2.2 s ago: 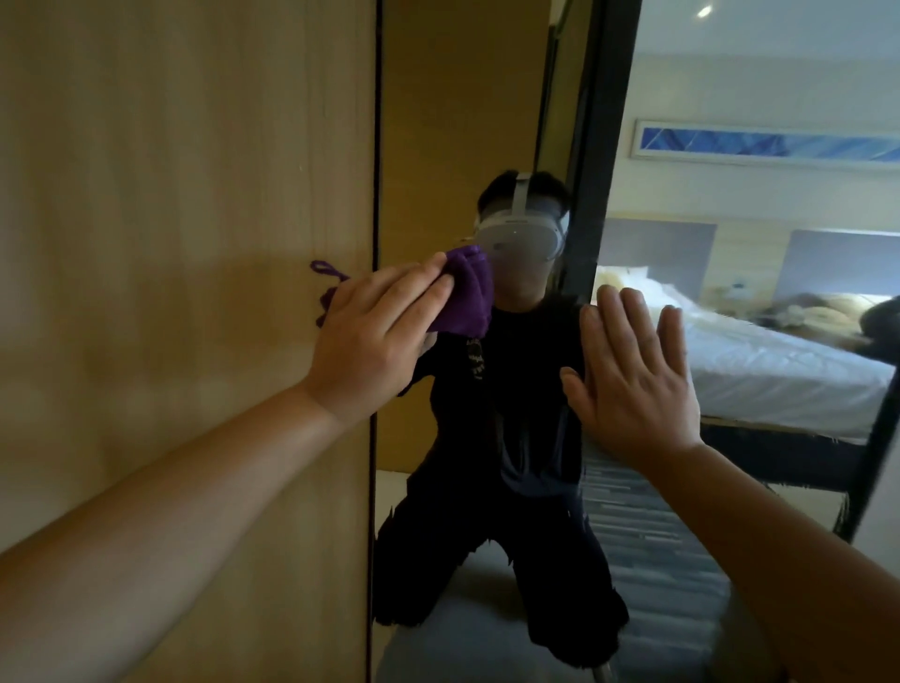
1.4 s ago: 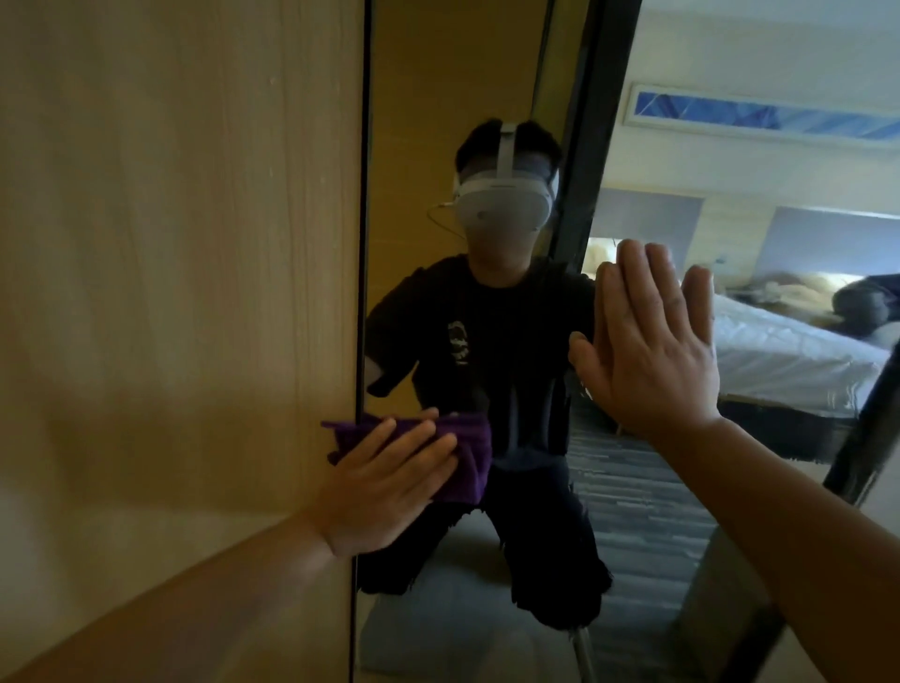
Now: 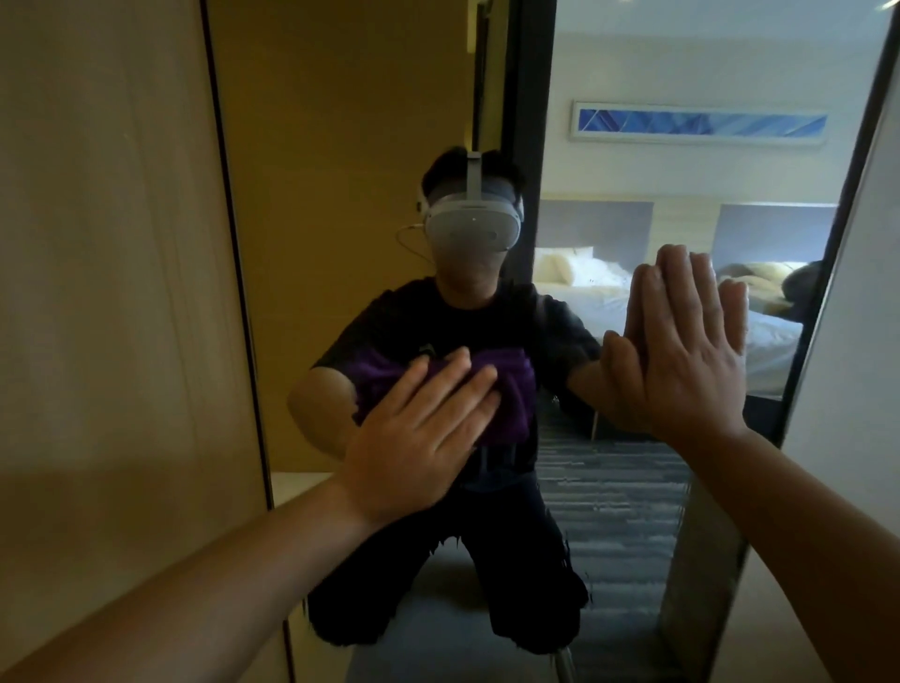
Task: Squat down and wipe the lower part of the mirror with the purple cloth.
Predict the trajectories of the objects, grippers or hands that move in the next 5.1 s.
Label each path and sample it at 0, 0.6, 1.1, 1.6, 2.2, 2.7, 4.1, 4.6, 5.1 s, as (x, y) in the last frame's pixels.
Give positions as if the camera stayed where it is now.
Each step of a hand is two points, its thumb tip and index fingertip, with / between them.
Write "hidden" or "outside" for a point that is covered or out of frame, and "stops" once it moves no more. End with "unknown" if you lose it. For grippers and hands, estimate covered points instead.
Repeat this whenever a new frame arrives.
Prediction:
purple cloth: (464, 397) (471, 429) (585, 49) (559, 459) (606, 365) (734, 92) (791, 179) (723, 473) (649, 529)
left hand: (470, 427)/(488, 380) (472, 439)/(502, 414) (600, 81)/(618, 16) (568, 487)/(600, 451) (602, 371)/(633, 349) (750, 137)/(772, 62) (799, 220)/(832, 156) (729, 499)/(763, 460) (661, 540)/(678, 515)
right hand: (617, 330)/(659, 261) (700, 334)/(746, 274) (702, 335)/(751, 273) (700, 335)/(747, 274) (748, 364)/(768, 309) (748, 367)/(769, 311) (841, 340)/(885, 292) (845, 339)/(885, 290) (783, 339)/(793, 287)

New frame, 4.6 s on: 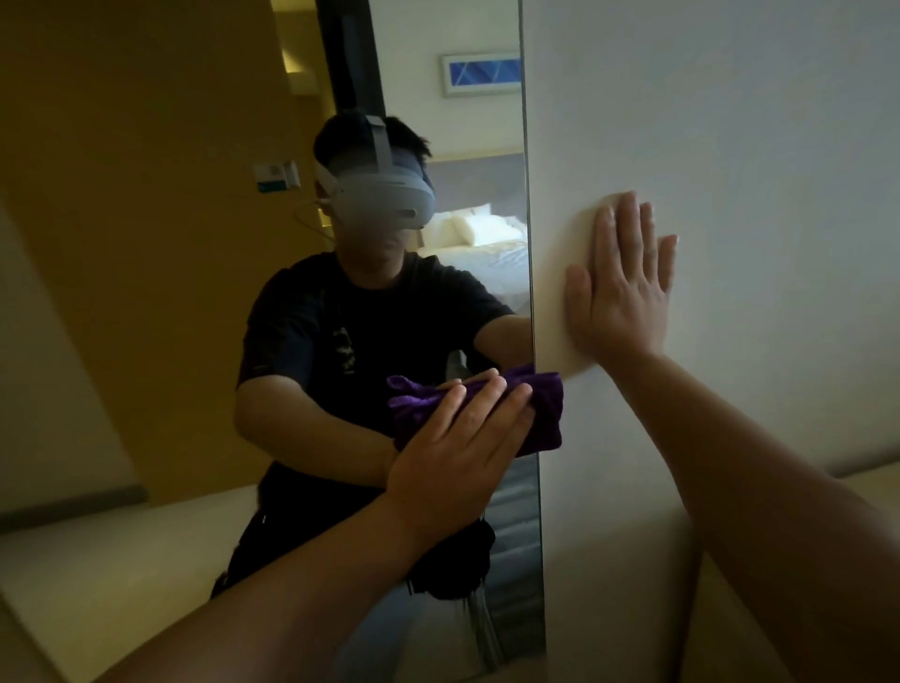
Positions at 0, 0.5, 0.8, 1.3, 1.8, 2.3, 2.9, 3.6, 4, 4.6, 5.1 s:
purple cloth: (489, 415) (424, 488) (239, 548) (25, 531) (59, 509) (132, 640) (152, 672) (239, 572) outside (253, 509) (343, 528)
left hand: (497, 439)/(522, 393) (434, 497)/(453, 466) (241, 553)/(258, 510) (10, 539)/(19, 502) (71, 513)/(69, 487) (146, 649)/(151, 623) (153, 679)/(182, 641) (257, 589)/(269, 552) outside/(314, 673) (250, 519)/(278, 481) (356, 544)/(374, 505)
right hand: (579, 260)/(610, 205) (494, 271)/(498, 216) (373, 445)/(363, 390) (254, 562)/(260, 481) (280, 530)/(261, 481) (282, 530)/(263, 483) (283, 555)/(271, 488) (379, 507)/(399, 446) (379, 508)/(390, 456) (415, 504)/(421, 437) (444, 468)/(453, 416)

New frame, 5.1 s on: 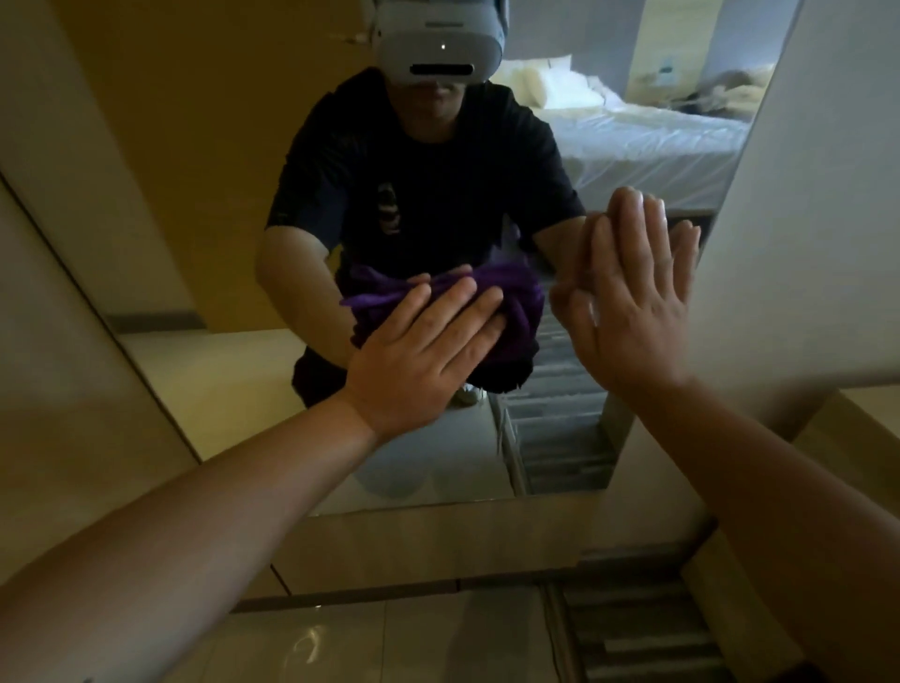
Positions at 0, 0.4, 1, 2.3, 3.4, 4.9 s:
purple cloth: (456, 324) (449, 438) (561, 90) (612, 265) (563, 463) (296, 501)
left hand: (466, 344)/(494, 305) (449, 452)/(489, 431) (554, 114)/(583, 69) (615, 281)/(645, 251) (555, 485)/(595, 466) (295, 511)/(322, 496)
right hand: (577, 277)/(609, 211) (580, 278)/(607, 212) (643, 312)/(665, 254) (699, 284)/(739, 227) (700, 290)/(741, 230) (433, 406)/(426, 356)

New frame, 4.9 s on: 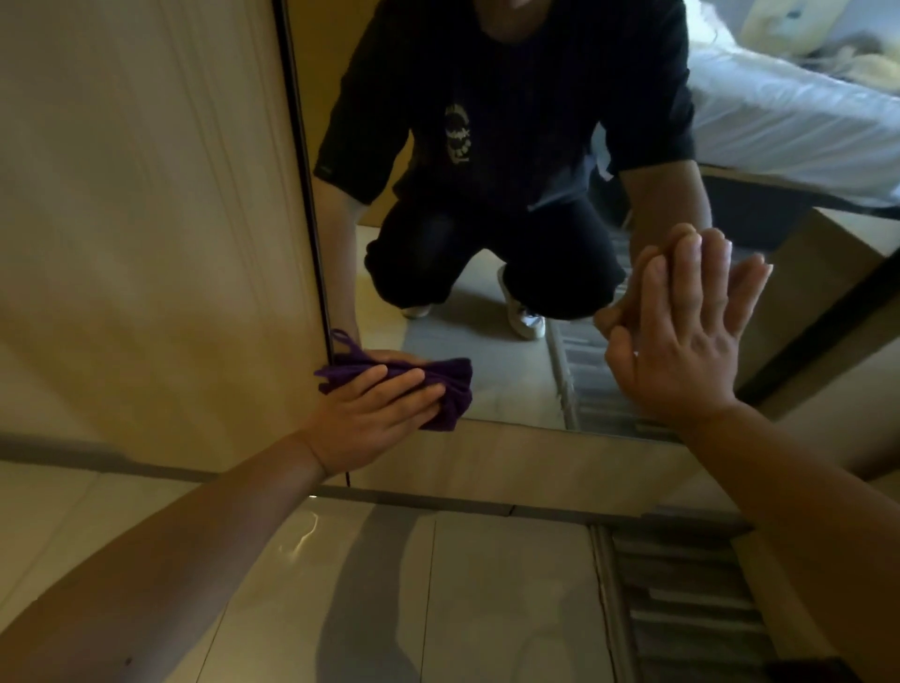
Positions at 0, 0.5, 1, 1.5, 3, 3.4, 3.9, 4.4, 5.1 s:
purple cloth: (405, 393) (472, 409) (547, 405) (538, 449) (778, 359) (687, 444) (576, 455) (352, 454) (385, 430)
left hand: (401, 403)/(436, 393) (469, 415)/(507, 398) (545, 416)/(586, 402) (534, 459)/(575, 444) (796, 384)/(834, 366) (692, 463)/(715, 452) (557, 483)/(586, 438) (350, 461)/(346, 440) (383, 426)/(377, 410)
right hand: (623, 314)/(665, 245) (662, 329)/(691, 251) (767, 319)/(796, 261) (782, 333)/(819, 262) outside outside outside (590, 291)/(578, 226) (582, 240)/(551, 178)

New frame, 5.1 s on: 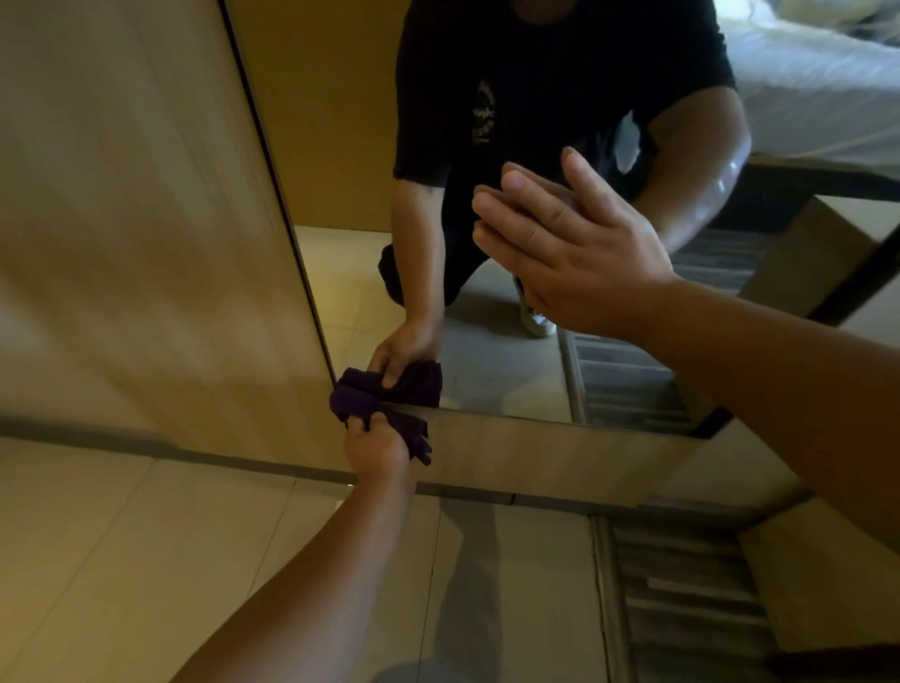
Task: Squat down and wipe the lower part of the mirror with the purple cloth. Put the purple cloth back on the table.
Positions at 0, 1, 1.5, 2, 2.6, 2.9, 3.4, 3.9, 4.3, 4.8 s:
purple cloth: (380, 420) (493, 436) (550, 444) (611, 454) (709, 470) (758, 500) (656, 510) hidden hidden hidden
right hand: (520, 250)/(484, 201) (709, 285)/(685, 242) (758, 303)/(750, 251) (794, 302)/(776, 256) (782, 308)/(760, 263) (778, 311)/(764, 261) (799, 337)/(776, 278) unknown

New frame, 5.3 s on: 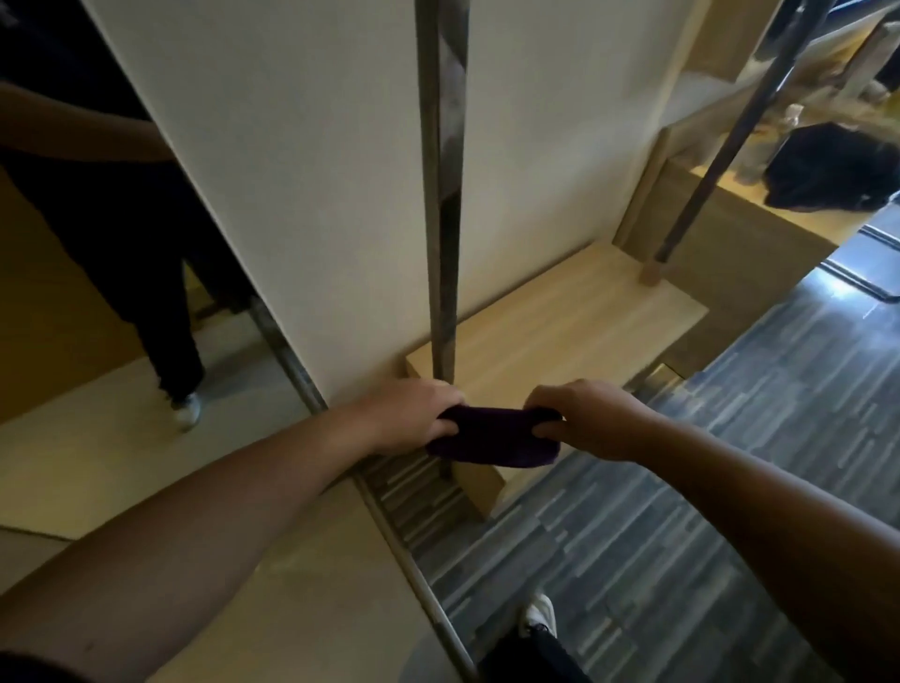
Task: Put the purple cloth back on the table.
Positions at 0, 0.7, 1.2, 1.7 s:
purple cloth: (494, 435) (528, 387) (512, 429) (513, 429)
left hand: (460, 423)/(469, 415) (501, 390)/(502, 386) (497, 456)/(492, 435) (501, 460)/(496, 433)
right hand: (536, 428)/(524, 415) (550, 380)/(543, 380) (533, 460)/(528, 432) (531, 459)/(527, 430)

